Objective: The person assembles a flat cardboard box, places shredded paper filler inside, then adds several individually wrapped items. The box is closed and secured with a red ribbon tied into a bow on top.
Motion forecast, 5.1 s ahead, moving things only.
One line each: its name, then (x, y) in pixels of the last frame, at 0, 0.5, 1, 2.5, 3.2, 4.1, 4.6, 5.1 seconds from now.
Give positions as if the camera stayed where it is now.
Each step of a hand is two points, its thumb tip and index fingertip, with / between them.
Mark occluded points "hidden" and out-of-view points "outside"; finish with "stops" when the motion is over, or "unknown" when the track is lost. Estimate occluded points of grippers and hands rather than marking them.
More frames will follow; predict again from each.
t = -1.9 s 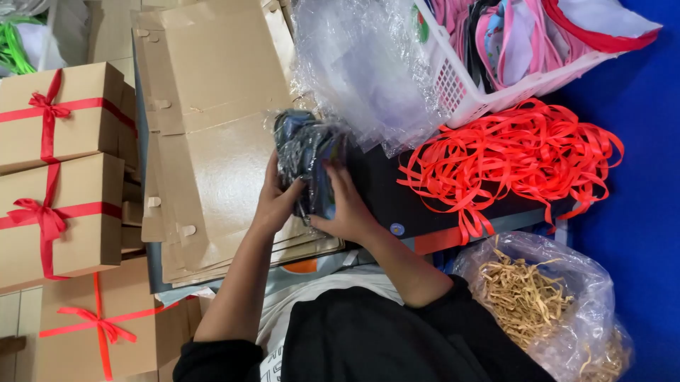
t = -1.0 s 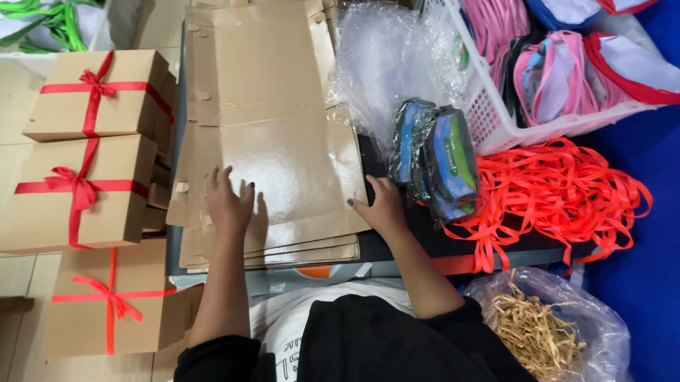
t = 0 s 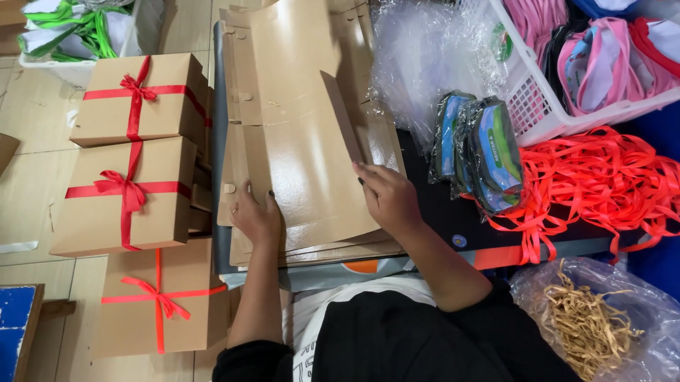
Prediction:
foldable brown cardboard box: (303, 120) (338, 104) (341, 109) (336, 131) (335, 130) (327, 136) (314, 139) (309, 137)
left hand: (267, 195)/(246, 181) (299, 191)/(268, 168) (403, 227)/(402, 222) (376, 209)/(375, 206) (379, 210)/(382, 204) (373, 221)/(377, 210) (250, 233)/(249, 218) (276, 226)/(267, 216)
right hand: (366, 179)/(351, 168) (423, 176)/(426, 160) (404, 188)/(408, 172) (377, 205)/(386, 196) (379, 203)/(386, 195) (378, 204)/(382, 198) (379, 204)/(376, 199) (286, 227)/(286, 223)

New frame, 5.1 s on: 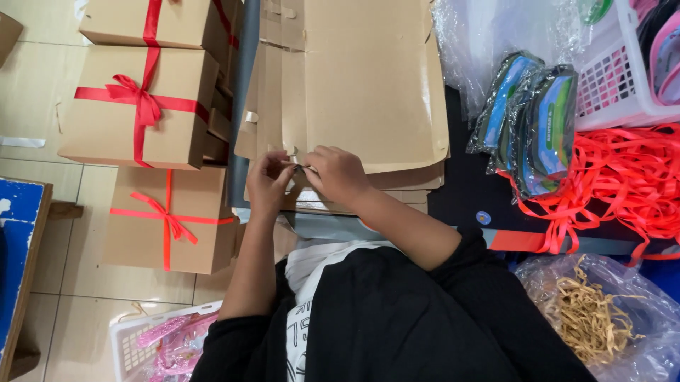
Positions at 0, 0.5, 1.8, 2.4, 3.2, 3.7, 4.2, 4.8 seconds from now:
foldable brown cardboard box: (363, 69) (359, 70) (363, 67) (365, 64) (355, 51) (382, 62) (389, 92) (443, 68)
left hand: (296, 168)/(288, 156) (304, 162)/(297, 146) (313, 162)/(309, 153) (319, 167)/(315, 162) (287, 158)/(302, 144) (325, 189)/(349, 174) (459, 227)/(483, 201) (305, 151)/(317, 142)
right hand: (308, 171)/(308, 167) (317, 169)/(326, 157) (314, 160)/(317, 153) (326, 162)/(320, 154) (412, 166)/(416, 153) (498, 130)/(507, 98) (413, 181)/(427, 157) (533, 125)/(527, 112)

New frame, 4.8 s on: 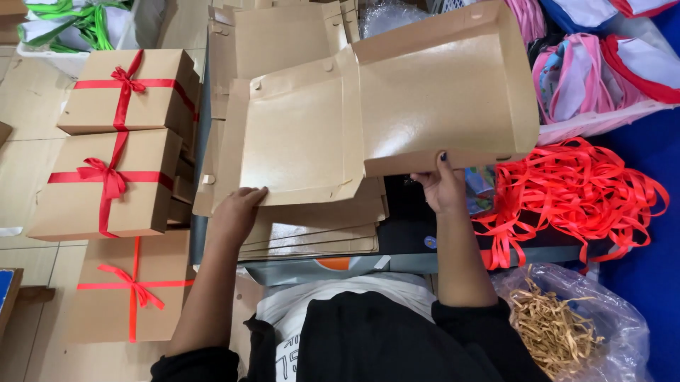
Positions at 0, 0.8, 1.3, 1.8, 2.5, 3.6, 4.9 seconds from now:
foldable brown cardboard box: (361, 117) (293, 113) (287, 116) (281, 127) (282, 130) (284, 131) (301, 137)
left hand: (258, 201)/(268, 192) (326, 197)/(326, 204) (368, 233)/(352, 196) (338, 205)/(330, 204) (334, 213)/(334, 202) (337, 218)/(338, 198) (227, 233)/(232, 229)
right hand: (443, 152)/(437, 142) (338, 170)/(351, 141) (356, 187)/(356, 178) (343, 201)/(348, 190) (345, 201)/(353, 193) (344, 205)/(351, 199) (381, 197)/(385, 192)

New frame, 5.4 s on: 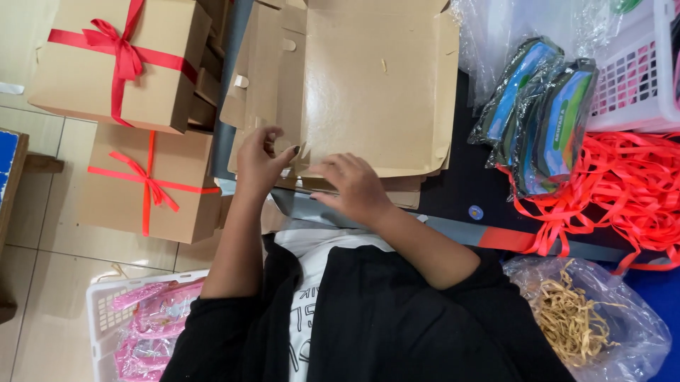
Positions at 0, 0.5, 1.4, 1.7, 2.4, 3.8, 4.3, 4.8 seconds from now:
foldable brown cardboard box: (367, 58) (374, 60) (379, 59) (382, 59) (340, 49) (343, 31) stops
left hand: (293, 148)/(278, 132) (294, 154)/(287, 135) (304, 161)/(300, 146) (312, 156)/(307, 149) (245, 154)/(243, 143) (410, 81)/(397, 36) (399, 75)/(407, 60) (408, 72)/(413, 68)
right hand: (314, 191)/(310, 168) (323, 172)/(315, 151) (318, 164)/(315, 153) (320, 159)/(316, 149) (344, 147)/(341, 130) (399, 56)/(414, 18) (420, 73)/(429, 51) (412, 73)/(421, 59)

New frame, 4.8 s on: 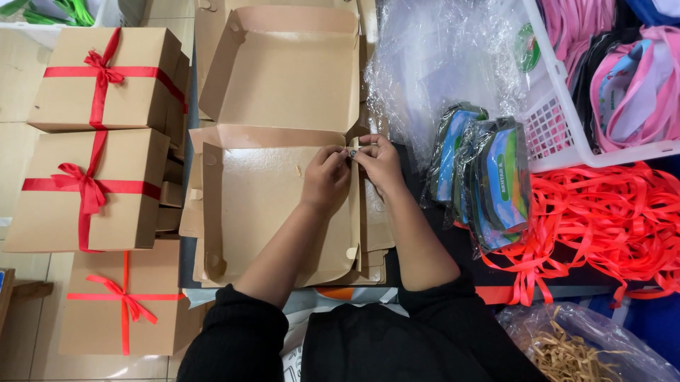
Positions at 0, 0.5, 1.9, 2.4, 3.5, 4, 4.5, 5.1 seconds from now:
foldable brown cardboard box: (280, 136) (281, 138) (296, 159) stops
left hand: (344, 161)/(347, 158) (335, 162)/(342, 153) (232, 184)/(234, 171) (228, 195)/(222, 172) (234, 184)/(232, 176) (236, 183)/(233, 176) stops
right hand: (354, 155)/(360, 140) (346, 154)/(353, 148) (331, 190)/(324, 171) (221, 168)/(225, 165) (252, 192)/(254, 189) (248, 192)/(240, 184) (245, 188)/(243, 181) (244, 186)/(245, 176)

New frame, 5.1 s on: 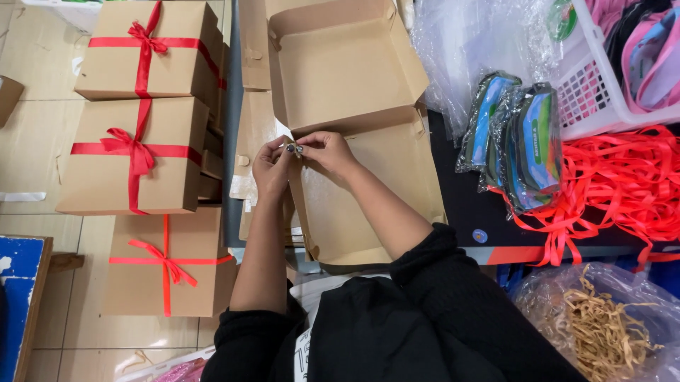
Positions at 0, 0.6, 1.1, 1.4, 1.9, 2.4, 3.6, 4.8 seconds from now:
foldable brown cardboard box: (353, 122) (352, 122) (352, 118) (351, 113) (346, 100) (374, 103) (439, 172) (439, 172)
handful of shredded brown paper: (602, 327) (602, 327) (602, 327) (602, 327) (602, 327) (602, 327) (613, 302) (363, 91)
left hand: (292, 147)/(283, 137) (304, 150)/(291, 137) (307, 152)/(296, 147) (298, 145)/(290, 131) (275, 123)/(279, 116) (332, 110)/(323, 86) (614, 307)/(622, 266) (388, 170)/(417, 119)
right hand: (296, 148)/(296, 140) (301, 145)/(297, 137) (303, 144)/(296, 135) (298, 133)/(294, 123) (321, 164)/(313, 155) (563, 258)/(559, 248) (653, 352)/outside (672, 344)/outside

